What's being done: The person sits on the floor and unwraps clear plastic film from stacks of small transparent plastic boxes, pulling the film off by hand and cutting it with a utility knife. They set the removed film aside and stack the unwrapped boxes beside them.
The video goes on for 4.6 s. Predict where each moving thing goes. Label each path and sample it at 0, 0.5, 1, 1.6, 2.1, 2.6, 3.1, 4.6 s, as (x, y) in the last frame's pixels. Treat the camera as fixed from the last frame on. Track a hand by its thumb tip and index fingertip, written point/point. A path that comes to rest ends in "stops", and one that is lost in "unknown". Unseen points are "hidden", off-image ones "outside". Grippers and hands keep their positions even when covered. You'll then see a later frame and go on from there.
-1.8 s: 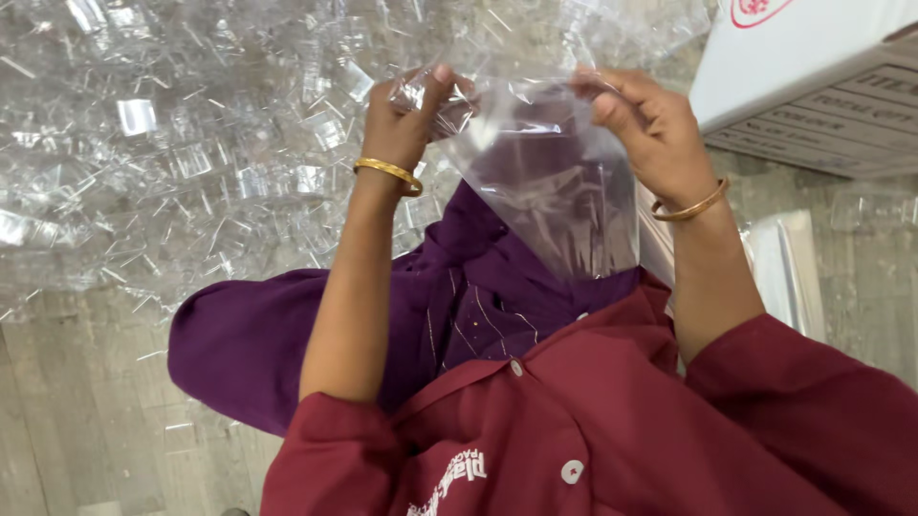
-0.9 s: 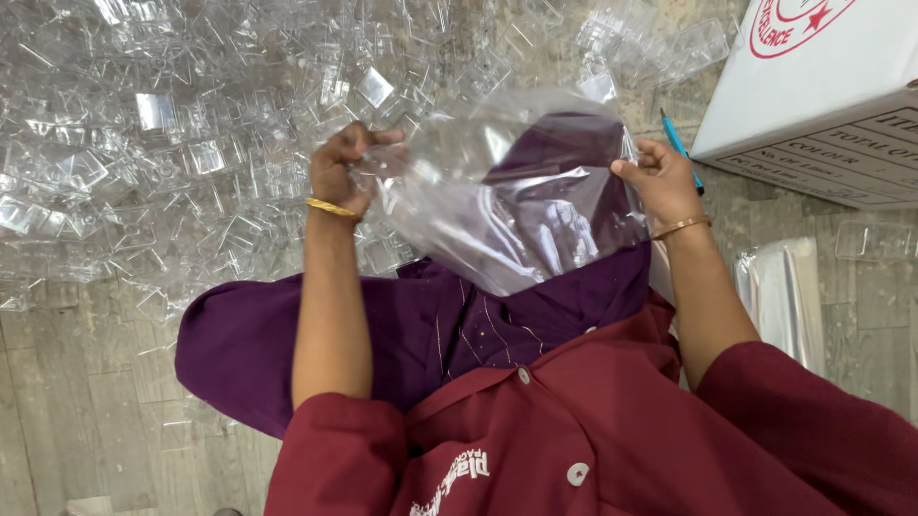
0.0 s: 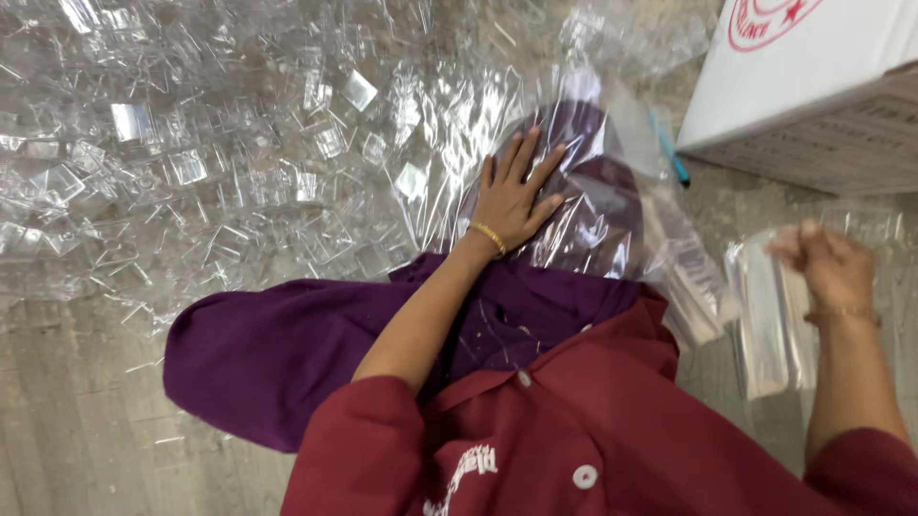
clear plastic bag: (516, 179) (546, 166) (503, 164) (490, 155) (502, 155) (514, 145) (531, 149) (531, 172)
clear plastic film piece: (717, 222) (687, 252) (737, 261) stops
left hand: (563, 198)/(562, 144) (512, 170)/(500, 128) (354, 172)/(367, 127) (547, 174)/(546, 136) (538, 174)/(549, 133) (498, 127)/(505, 109) (502, 122)/(518, 113) (555, 178)/(531, 123)
right hand: (799, 223)/(782, 226) (666, 213)/(661, 202) (641, 202)/(656, 156) (562, 167)/(594, 124) (573, 139)/(572, 135) (568, 138)/(561, 141) (556, 140)/(559, 155) (557, 144)/(555, 152)

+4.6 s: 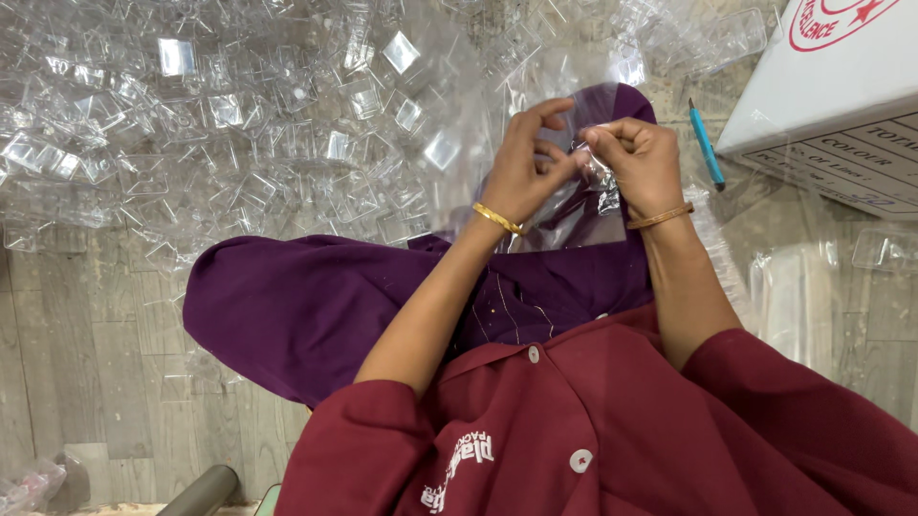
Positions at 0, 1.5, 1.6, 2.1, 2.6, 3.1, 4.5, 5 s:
clear plastic bag: (559, 158) (561, 112) (557, 109) (583, 112) (635, 176) (523, 209) (556, 234) (556, 234)
stack of clear plastic boxes: hidden hidden hidden hidden hidden hidden (442, 97) (499, 63)
left hand: (583, 164)/(567, 105) (529, 143)/(550, 118) (505, 111)/(517, 84) (637, 223)/(722, 144) (458, 29)/(437, 47) (341, 135)/(355, 98) (466, 139)/(409, 72) (504, 150)/(461, 73)
right hand: (590, 132)/(587, 140) (583, 156)/(613, 145) (608, 146)/(639, 136) (549, 95)/(547, 67) (473, 77)/(472, 104) (622, 291)/(602, 268) (511, 82)/(464, 41) (543, 40)/outside

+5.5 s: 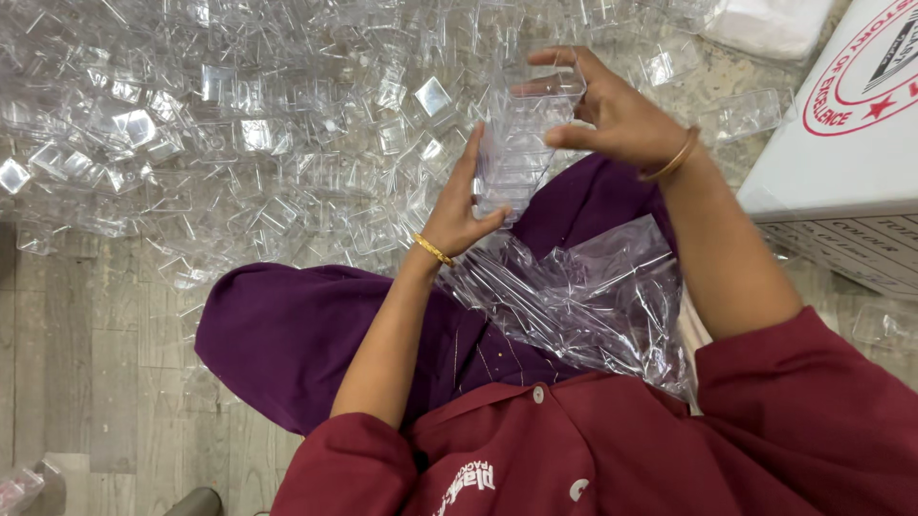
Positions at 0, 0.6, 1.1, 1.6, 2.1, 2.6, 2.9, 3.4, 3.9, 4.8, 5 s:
stack of clear plastic boxes: (521, 143) (436, 111) (457, 105) (504, 133) (579, 140) (539, 100) (490, 105) (510, 113) (537, 109) (530, 77) (545, 76)
left hand: (509, 212)/(475, 125) (476, 181)/(420, 117) (483, 182)/(423, 114) (487, 207)/(463, 130) (503, 217)/(499, 131) (522, 195)/(491, 89) (501, 180)/(461, 58) (502, 196)/(479, 71) (510, 203)/(501, 85) (499, 173)/(475, 67) (507, 163)/(479, 60)
right hand: (550, 134)/(539, 59) (527, 113)/(552, 60) (568, 133)/(594, 91) (634, 115)/(642, 45) (646, 136)/(614, 54) (660, 114)/(692, 40) (568, 195)/(565, 152) (564, 207)/(555, 164) (594, 186)/(615, 103) (637, 37)/(659, 5) (593, 115)/(635, 42)

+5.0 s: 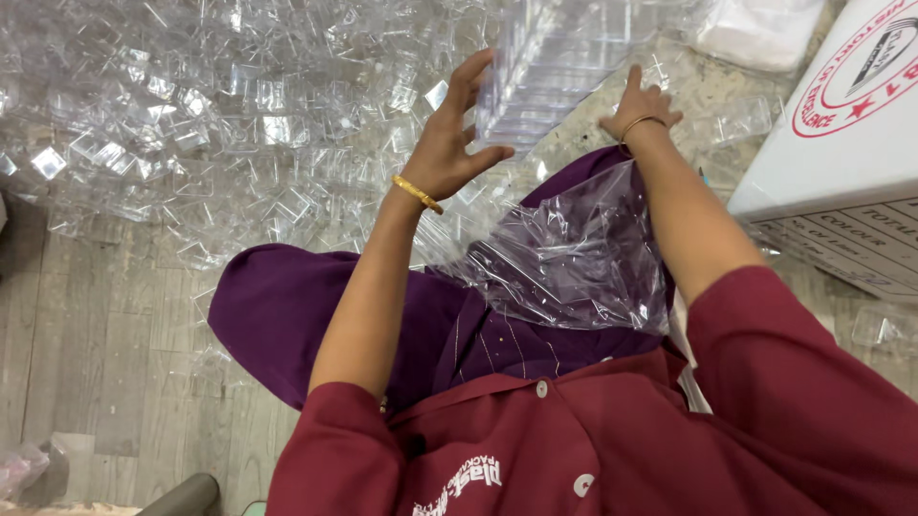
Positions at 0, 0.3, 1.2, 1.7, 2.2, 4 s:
clear plastic bag: (559, 258) (559, 258) (523, 238) (530, 210) (604, 234) (596, 232)
stack of clear plastic boxes: (552, 75) (577, 54) (732, 229) (706, 255) (576, 260) (545, 257)
left hand: (515, 158)/(490, 58) (555, 118)/(522, 4) (604, 183)/(610, 176) (672, 173)/(677, 167) (786, 313)/(800, 307) (623, 112)/(579, 62)
right hand: (600, 124)/(640, 56) (583, 126)/(601, 60) (755, 325)/(817, 274) (753, 341)/(805, 284) (621, 332)/(609, 278) (661, 5)/outside

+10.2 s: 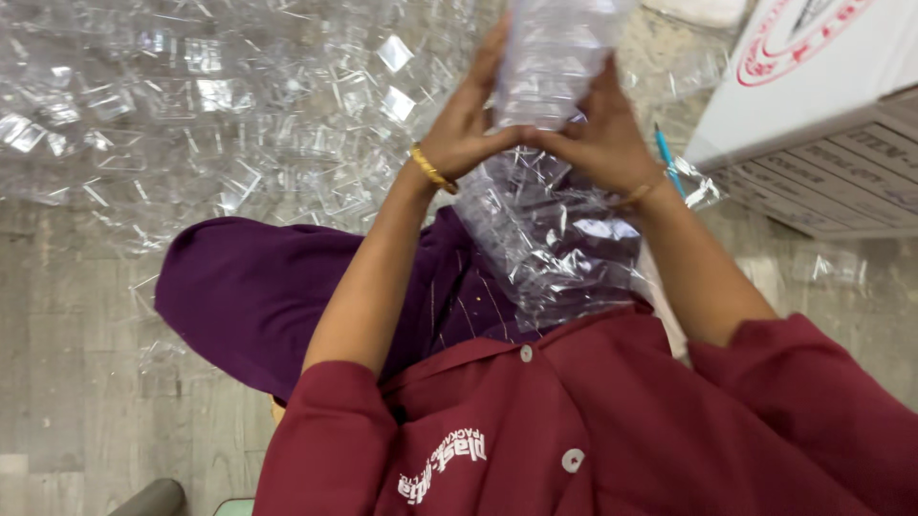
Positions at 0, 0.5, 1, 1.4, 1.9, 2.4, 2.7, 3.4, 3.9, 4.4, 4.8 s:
clear plastic bag: (552, 236) (538, 197) (542, 189) (543, 188) (542, 184) (551, 191) (553, 181) (583, 219) (524, 241) (517, 230) (496, 238)
stack of clear plastic boxes: (509, 236) (509, 236) (509, 236) (509, 236) (509, 236) (509, 236) (509, 236) (556, 236) (485, 248) (484, 235) (484, 235)
stack of clear plastic boxes: (556, 60) (825, 217) (667, 272) (599, 221) (583, 212) (561, 191) (556, 166) (571, 194) (509, 207) (497, 172) (497, 172)
left hand: (537, 135)/(508, 21) (622, 284)/(626, 273) (651, 209)/(708, 184) (718, 275)/(721, 263) (649, 245)/(661, 212) (757, 209)/(768, 158) (760, 184)/(796, 129) (487, 103)/(489, 121) (434, 120)/(440, 114) (566, 150)/(585, 147) (569, 236)/(588, 247)
right hand: (537, 137)/(592, 38) (721, 310)/(796, 261) (681, 353)/(728, 300) (666, 310)/(703, 268) (651, 303)/(667, 260) (711, 203)/(669, 159) (678, 206)/(655, 177) (754, 223)/(690, 223) (633, 223)/(585, 235) (694, 126)/(694, 127) (703, 56)/(708, 20)

